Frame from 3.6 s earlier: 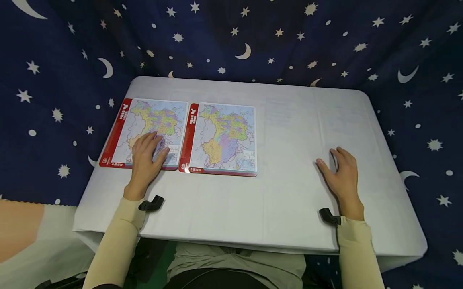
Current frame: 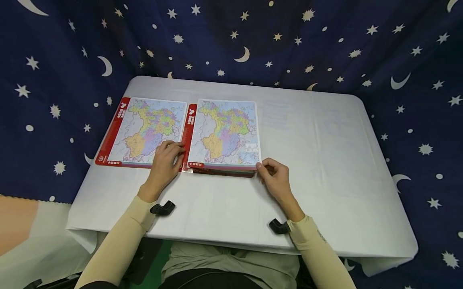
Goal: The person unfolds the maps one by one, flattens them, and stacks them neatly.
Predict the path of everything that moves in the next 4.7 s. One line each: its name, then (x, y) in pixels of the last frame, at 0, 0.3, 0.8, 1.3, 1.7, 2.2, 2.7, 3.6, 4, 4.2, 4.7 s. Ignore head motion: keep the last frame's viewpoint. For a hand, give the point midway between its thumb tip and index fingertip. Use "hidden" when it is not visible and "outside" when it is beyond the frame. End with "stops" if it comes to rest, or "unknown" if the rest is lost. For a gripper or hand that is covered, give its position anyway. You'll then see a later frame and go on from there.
folding laminated map with red edge: (223, 136) (227, 135) (232, 133) (234, 134) (236, 134) (240, 134) (249, 130) (258, 130) (264, 129) (267, 130) (274, 132)
right hand: (266, 167) (275, 165) (284, 163) (287, 164) (291, 165) (301, 165) (312, 166) (328, 166) (339, 168) (345, 170) (359, 171)

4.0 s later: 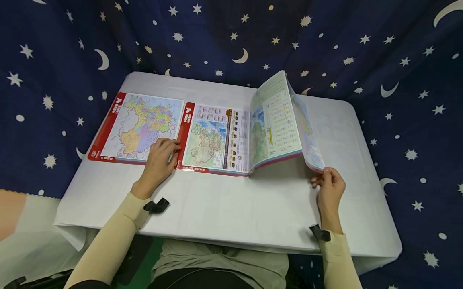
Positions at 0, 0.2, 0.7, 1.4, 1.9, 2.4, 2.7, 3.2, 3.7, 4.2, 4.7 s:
folding laminated map with red edge: (260, 130) (263, 131) (270, 133) (276, 136) (278, 138) (279, 140) (279, 142) (279, 145) stops
right hand: (331, 170) (337, 171) (350, 173) (364, 181) (373, 186) (380, 190) (383, 192) (387, 193) (393, 191) (390, 187) (389, 186)

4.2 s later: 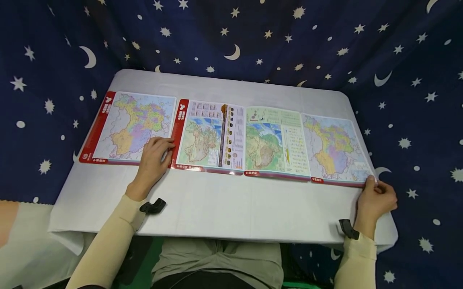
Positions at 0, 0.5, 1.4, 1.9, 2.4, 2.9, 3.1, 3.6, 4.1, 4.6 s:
left hand: (180, 148) (180, 149) (173, 147) (158, 145) (145, 145) (133, 144) (128, 143) (110, 142) (100, 142) (88, 143)
right hand: (384, 178) (383, 178) (358, 168) (336, 158) (317, 154) (300, 150) (291, 150) (267, 150) (241, 150) (217, 147)

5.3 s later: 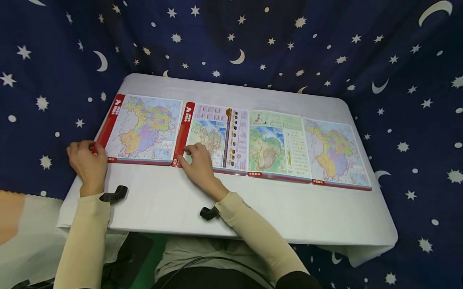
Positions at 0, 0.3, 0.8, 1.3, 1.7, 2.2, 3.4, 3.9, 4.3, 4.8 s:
folding laminated map with red edge: (138, 129) (137, 130) (139, 130) (139, 129) (145, 129) (149, 129) (160, 129) (165, 131) (171, 132) (178, 133)
left hand: (100, 143) (100, 144) (102, 144) (103, 144) (108, 144) (114, 144) (126, 145) (132, 146) (137, 146) (144, 147)
right hand: (188, 154) (179, 158) (179, 158) (181, 157) (185, 156) (190, 155) (203, 155) (208, 156) (214, 158) (222, 159)

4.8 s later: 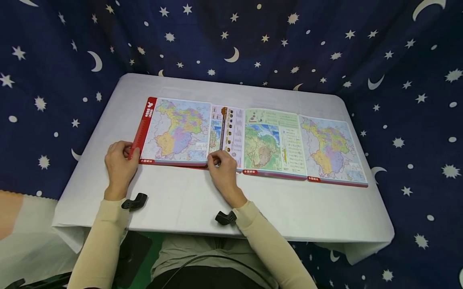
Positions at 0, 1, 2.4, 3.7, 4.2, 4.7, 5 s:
folding laminated map with red edge: (172, 132) (181, 131) (192, 133) (202, 134) stops
left hand: (139, 146) (149, 147) (161, 148) (171, 149) (172, 149) stops
right hand: (216, 157) (225, 158) (237, 158) (245, 160) stops

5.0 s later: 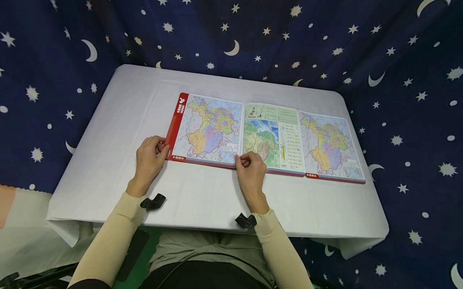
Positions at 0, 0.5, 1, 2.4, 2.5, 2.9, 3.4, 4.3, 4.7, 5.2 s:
folding laminated map with red edge: (204, 129) (204, 129) (204, 130) (210, 126) (211, 125) (213, 124) (219, 123) (233, 124) (241, 122) (248, 122)
right hand: (246, 158) (245, 159) (243, 159) (250, 157) (251, 156) (256, 156) (265, 155) (294, 155) (303, 156) (313, 158)

